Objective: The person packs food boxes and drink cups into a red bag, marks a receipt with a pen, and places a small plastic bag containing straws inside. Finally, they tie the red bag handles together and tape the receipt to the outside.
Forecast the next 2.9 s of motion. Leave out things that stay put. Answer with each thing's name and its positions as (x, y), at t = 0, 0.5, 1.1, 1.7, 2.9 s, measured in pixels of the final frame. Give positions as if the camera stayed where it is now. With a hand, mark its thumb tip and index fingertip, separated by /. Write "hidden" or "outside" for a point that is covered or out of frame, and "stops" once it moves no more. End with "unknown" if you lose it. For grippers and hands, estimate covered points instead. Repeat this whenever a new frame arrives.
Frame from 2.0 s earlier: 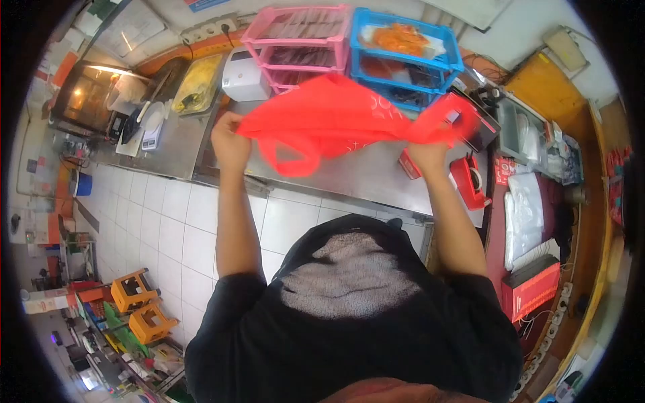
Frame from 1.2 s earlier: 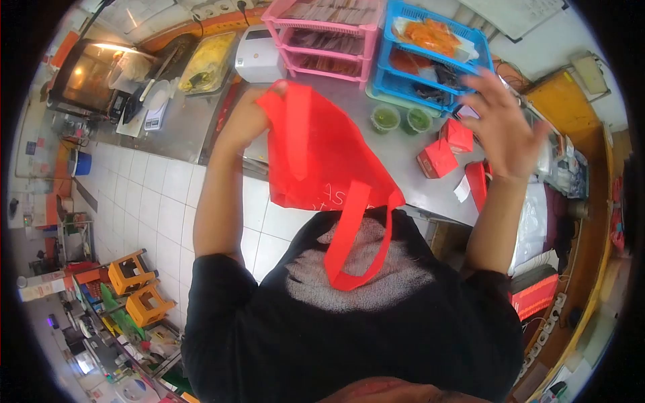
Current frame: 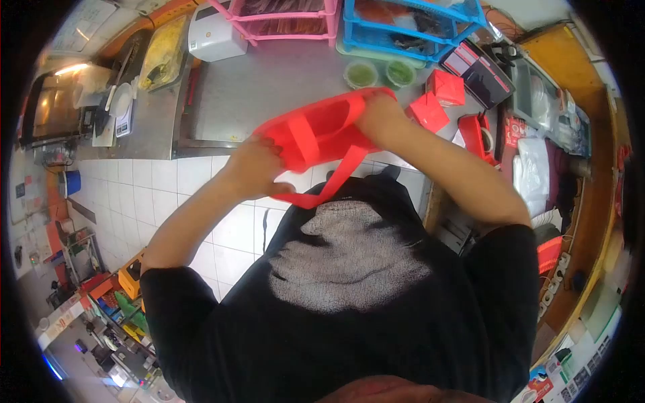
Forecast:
red fabric tote bag: (322, 131) (338, 136) (346, 140) (332, 148) (345, 135)
red food box: (427, 114) (427, 114) (418, 122) (379, 114) hidden
left hand: (294, 174)/(282, 163) (303, 145)/(304, 121) (324, 152)/(315, 92) (321, 147)/(323, 76) (312, 107)/(307, 80)
right hand: (370, 129)/(368, 123) (369, 135)/(363, 127) (408, 121)/(433, 102) (393, 139)/(392, 73) (343, 124)/(337, 110)

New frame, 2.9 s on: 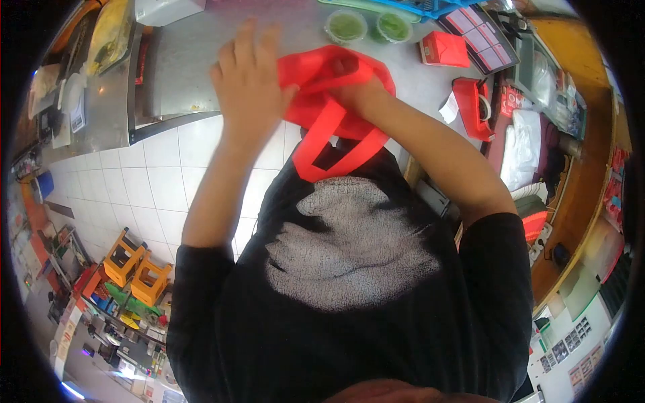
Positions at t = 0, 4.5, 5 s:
red fabric tote bag: (328, 99) (396, 113) (397, 111)
left hand: (289, 73)/(282, 38) (356, 129)/(346, 109) (359, 130)/(348, 111)

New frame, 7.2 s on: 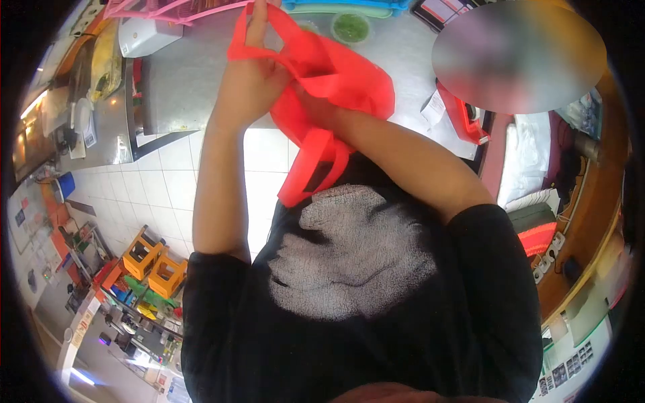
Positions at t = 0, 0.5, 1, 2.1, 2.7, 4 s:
red fabric tote bag: (333, 91) (335, 78) (324, 85) (284, 96) stops
white paper receipt: (433, 109) (433, 109) (433, 109) (448, 119) (624, 223) (501, 135)
black pen: hidden hidden hidden (472, 68) hidden (498, 85)
red tape dispenser: (463, 119) (463, 119) (463, 119) (481, 105) hidden (511, 117)
left hand: (279, 59)/outside (288, 80)/(287, 46) (254, 38)/(261, 6) (443, 123)/(436, 93) (606, 269)/(617, 162) (490, 152)/(491, 112)
right hand: (302, 99)/(291, 79) (395, 137)/(394, 114) (381, 179)/(383, 161) (479, 126)/(488, 111) (486, 126)/(490, 111) (520, 95)/(520, 89)

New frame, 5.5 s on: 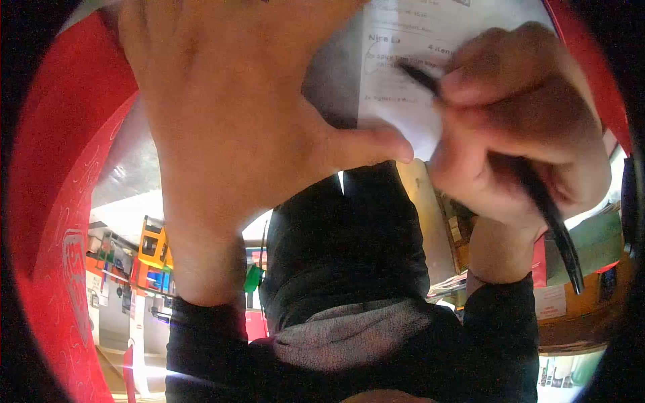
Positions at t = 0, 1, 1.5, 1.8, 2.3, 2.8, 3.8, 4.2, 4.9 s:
red fabric tote bag: (55, 171) (55, 171) (55, 171) (55, 171) (55, 171) (55, 171) (55, 171) (55, 171) (33, 142)
black pen: (499, 156) (566, 178) (565, 186) (546, 190) (514, 213) (531, 210) hidden hidden hidden
right hand: (426, 101)/(484, 109) (556, 185)/(572, 193) (547, 204)/(565, 204) (497, 192)/(536, 185) (444, 157)/(483, 176) (478, 168)/(516, 187) unknown

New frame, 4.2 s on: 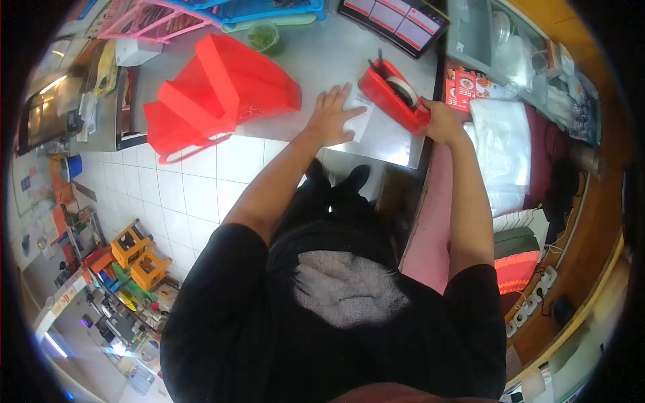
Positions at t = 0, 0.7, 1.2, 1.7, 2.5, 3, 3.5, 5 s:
red fabric tote bag: (222, 96) (245, 84) (245, 91) (243, 116) (209, 105) (207, 94) (215, 96) (157, 113)
cup of green drink: (263, 38) hidden hidden (256, 42) (208, 22) (256, 92) (259, 96) (252, 88)
left hand: (351, 133)/(362, 108) (176, 133)/(175, 123) (131, 70)/(127, 60) (162, 169)/(166, 163) (130, 37)/(154, 7) (126, 31)/(145, 17) (145, 19)/(159, 19) (129, 24)/(136, 36)
right hand: (418, 125)/(420, 99) (215, 99)/(191, 82) (143, 34)/(154, 26) (251, 57)/(248, 28) (163, 28)/(174, 5) (238, 93)/(222, 73) (238, 103)/(221, 76) (202, 94)/(198, 65)

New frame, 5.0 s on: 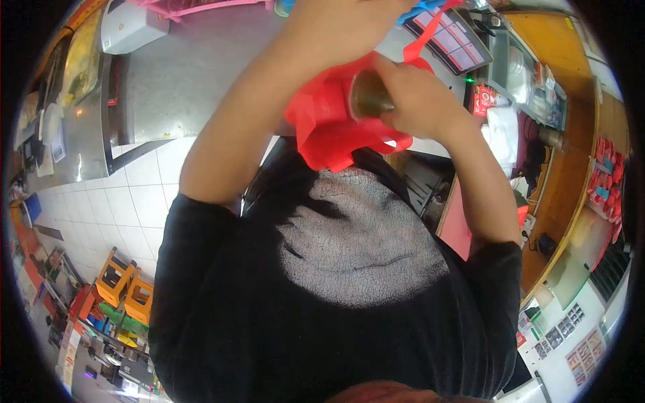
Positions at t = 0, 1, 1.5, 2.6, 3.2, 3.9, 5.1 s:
red fabric tote bag: (338, 121) (329, 118) (349, 111) (374, 98) (390, 120) (473, 112) (515, 93)
cup of green drink: hidden hidden (307, 41) (327, 98) (386, 100) (502, 122) hidden
wrapped black straws: hidden hidden hidden hidden hidden (576, 80) (550, 43)
left hand: outside/(394, 7) (379, 8)/(375, 17) (322, 55)/(309, 28) (301, 78)/(303, 76) (367, 83)/(383, 64) (362, 13)/(358, 6) (523, 65)/(527, 50)
right hand: (390, 109)/(377, 70) (381, 125)/(357, 89) (486, 192)/(472, 113) (332, 110)/(328, 103) (415, 171)/(404, 156) (500, 175)/(498, 173) (525, 33)/(527, 28)

